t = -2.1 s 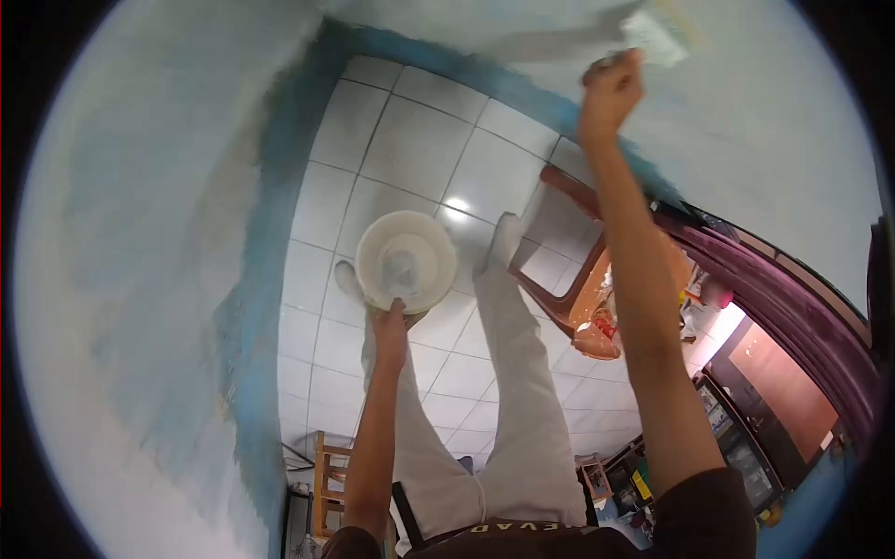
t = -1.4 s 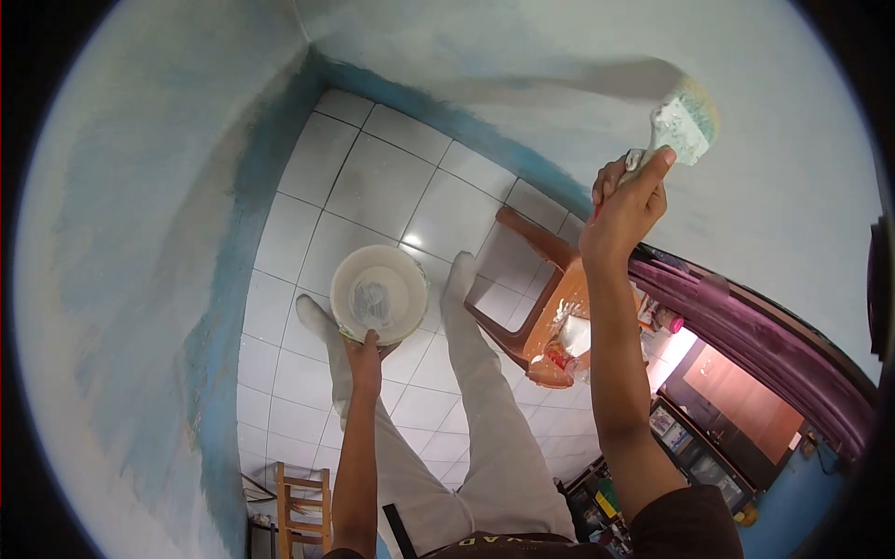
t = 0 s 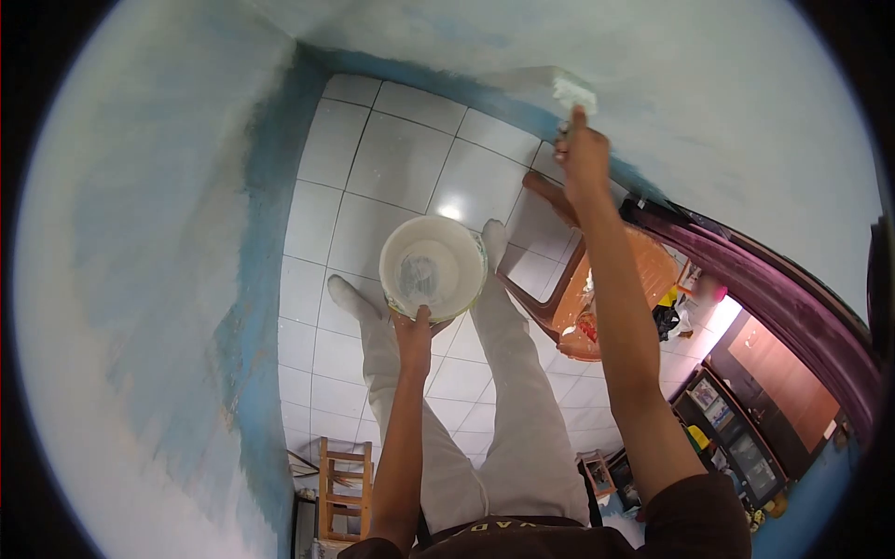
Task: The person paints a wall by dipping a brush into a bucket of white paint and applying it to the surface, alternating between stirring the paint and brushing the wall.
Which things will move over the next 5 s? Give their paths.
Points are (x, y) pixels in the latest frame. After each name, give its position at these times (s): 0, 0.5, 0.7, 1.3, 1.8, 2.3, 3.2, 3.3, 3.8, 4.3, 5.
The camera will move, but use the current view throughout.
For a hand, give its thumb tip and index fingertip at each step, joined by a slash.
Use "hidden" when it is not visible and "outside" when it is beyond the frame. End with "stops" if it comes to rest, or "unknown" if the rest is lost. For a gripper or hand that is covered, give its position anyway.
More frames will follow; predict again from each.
white paint bucket: (434, 270) (432, 267) (445, 279) (455, 273) (430, 274) (431, 285) (444, 308) (442, 311) (450, 314) (447, 312) (399, 290)
wide paintbrush: (575, 101) (572, 92) (527, 116) (591, 81) (489, 248) (435, 276) (434, 300) (426, 311) (442, 317) (436, 308) (571, 147)
left hand: (428, 310)/(404, 287) (427, 312)/(401, 289) (435, 321)/(409, 298) (448, 316)/(417, 290) (418, 318)/(391, 290) (428, 338)/(390, 291) (428, 354)/(400, 305) (420, 360)/(390, 311) (433, 356)/(404, 311) (422, 350)/(392, 299) (388, 326)/(370, 293)
right hand: (580, 104)/(560, 132) (561, 103)/(539, 125) (522, 121)/(506, 145) (573, 95)/(552, 122) (506, 285)/(503, 265) (437, 293)/(438, 280) (445, 318)/(443, 304) (447, 324)/(444, 313) (458, 318)/(470, 328) (452, 323)/(460, 328) (570, 156)/(552, 165)

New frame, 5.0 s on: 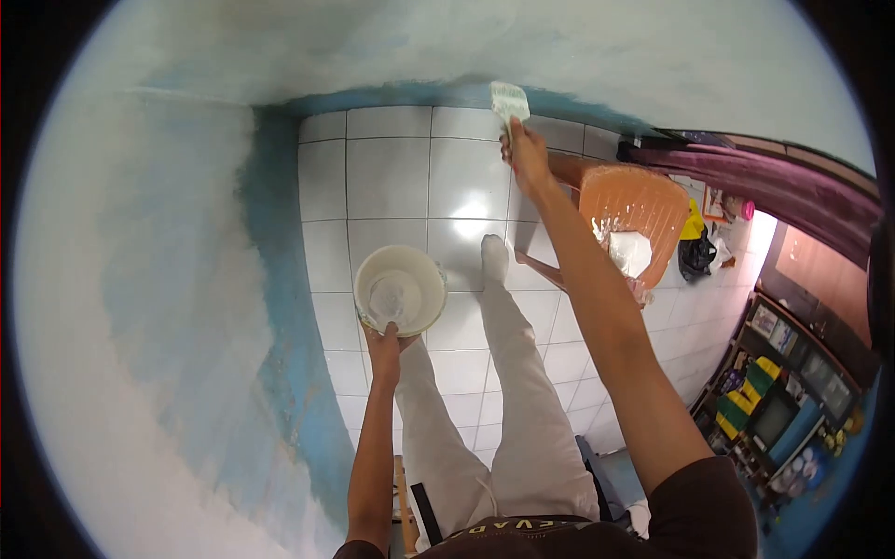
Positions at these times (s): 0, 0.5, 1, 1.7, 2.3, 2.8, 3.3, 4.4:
white paint bucket: (400, 292) (449, 277) (396, 309) (421, 279) (416, 290) (427, 285) (425, 275) (404, 277)
wide paintbrush: (510, 106) (632, 8) (494, 98) (568, 17) (573, 17) (484, 94) (592, 31) (520, 40)
left hand: (397, 327)/(375, 302) (452, 313)/(429, 297) (397, 340)/(373, 327) (426, 318)/(399, 305) (422, 327)/(395, 308) (431, 322)/(406, 307) (434, 312)/(409, 299) (404, 314)/(382, 299)
right hand: (512, 116)/(500, 130) (616, 32)/(584, 52) (495, 104)/(490, 122) (565, 38)/(541, 66) (581, 34)/(564, 66) (483, 100)/(477, 122) (579, 52)/(552, 84) (512, 56)/(494, 78)

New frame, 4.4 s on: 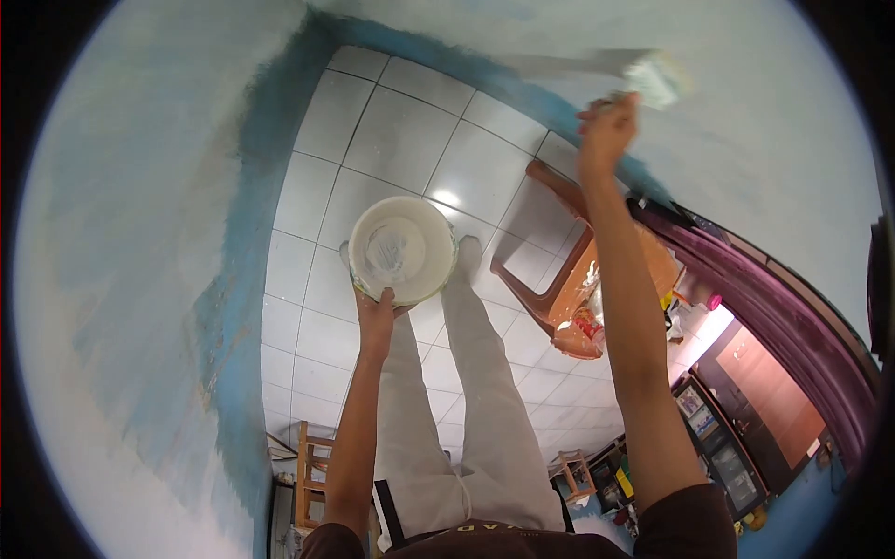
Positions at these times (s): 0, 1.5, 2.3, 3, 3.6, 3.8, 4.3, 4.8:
white paint bucket: (401, 252) (404, 259) (414, 258) (429, 252) (419, 266) (436, 265) (452, 273) (461, 279)
wide paintbrush: (649, 84) (580, 96) (549, 109) (795, 116) (687, 119) (809, 184) (615, 135) (710, 123)
left hand: (389, 292)/(367, 267) (400, 298)/(373, 272) (403, 296)/(379, 273) (416, 292)/(391, 264) (408, 304)/(385, 277) (422, 304)/(399, 273) (443, 310)/(415, 282) (455, 318)/(426, 290)
right hand: (635, 93)/(602, 101) (583, 98)/(571, 109) (546, 113)/(536, 127) (785, 134)/(745, 142) (688, 130)/(664, 144) (789, 189)/(753, 199) (616, 138)/(594, 152) (695, 133)/(663, 141)

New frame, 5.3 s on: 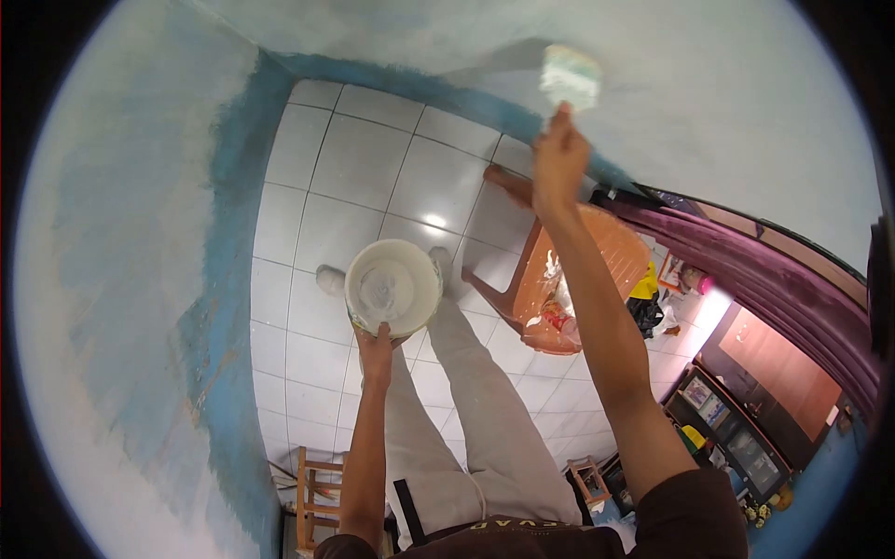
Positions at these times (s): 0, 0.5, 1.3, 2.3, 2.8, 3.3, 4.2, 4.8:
white paint bucket: (393, 288) (379, 269) (360, 268) (344, 270) (398, 269) (408, 291) (391, 292) (374, 280)
wide paintbrush: (569, 84) (541, 74) (644, 10) (520, 128) (590, 82) (552, 106) (527, 114) (573, 89)
left hand: (386, 326)/(363, 304) (370, 306)/(348, 285) (346, 306)/(326, 280) (335, 304)/(316, 283) (386, 309)/(362, 284) (399, 328)/(377, 304) (385, 327)/(361, 303) (362, 316)/(340, 291)
right hand: (566, 106)/(540, 139) (531, 86)/(511, 111) (654, 36)/(622, 78) (511, 142)/(496, 163) (574, 93)/(552, 107) (548, 118)/(529, 131) (526, 123)/(511, 143) (562, 101)/(537, 119)

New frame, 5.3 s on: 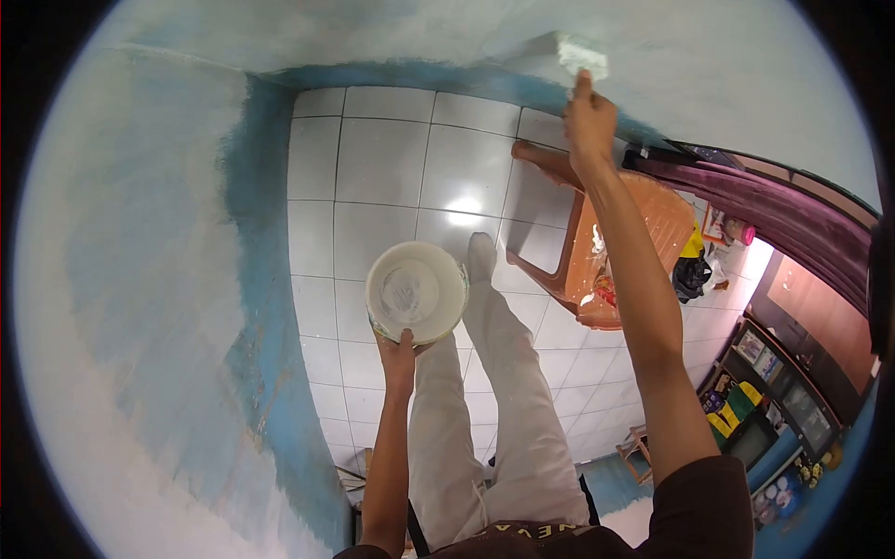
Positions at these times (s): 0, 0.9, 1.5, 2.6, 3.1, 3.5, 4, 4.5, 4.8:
white paint bucket: (417, 293) (420, 295) (430, 294) hidden hidden hidden outside outside outside
wide paintbrush: (583, 61) (621, 60) (554, 118) hidden hidden outside hidden outside outside
right hand: (587, 72)/(567, 106) (624, 73)/(604, 99) (556, 131)/(540, 157) outside outside outside/(754, 532) unknown

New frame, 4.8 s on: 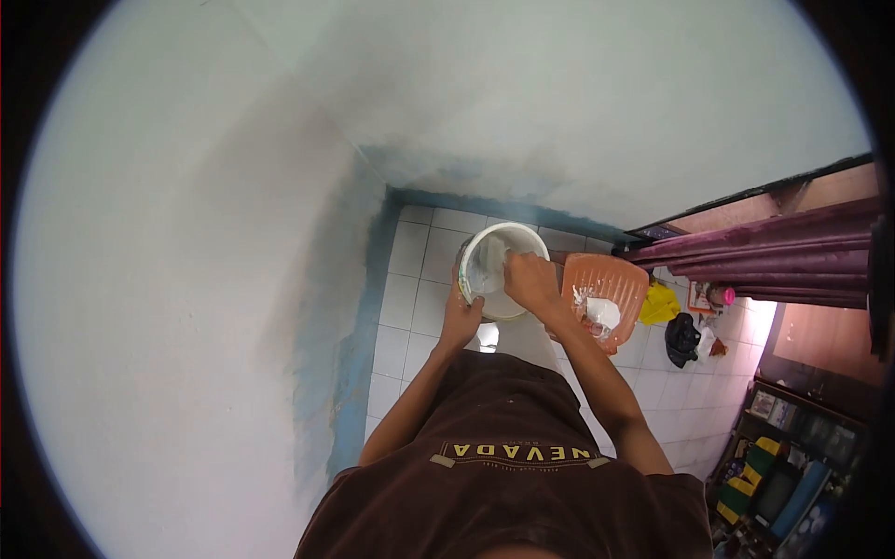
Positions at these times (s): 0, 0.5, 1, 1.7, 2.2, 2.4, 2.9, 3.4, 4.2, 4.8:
white paint bucket: (503, 268) (503, 271) (508, 273) (504, 268) (481, 271) (477, 275) (485, 274) (470, 268) (473, 265) (479, 257)
wide paintbrush: (494, 256) (488, 273) (559, 269) (568, 202) (569, 200) (559, 214) (572, 193) (564, 203) (563, 204) (545, 220)
left hand: (477, 299)/(463, 261) (477, 298)/(467, 263) (489, 293)/(481, 267) (495, 281)/(487, 268) (470, 282)/(465, 271) (469, 287)/(462, 276) (476, 287)/(470, 278) (462, 280)/(457, 269) (465, 276)/(459, 265) (471, 268)/(464, 257)
right hand: (505, 272)/(509, 266) (503, 289)/(507, 284) (567, 291)/(561, 290) (570, 211)/(565, 218) (567, 208)/(560, 214) (558, 222)/(552, 231) (570, 200)/(561, 206) (562, 208)/(556, 219) (561, 210)/(553, 221) (544, 221)/(539, 229)

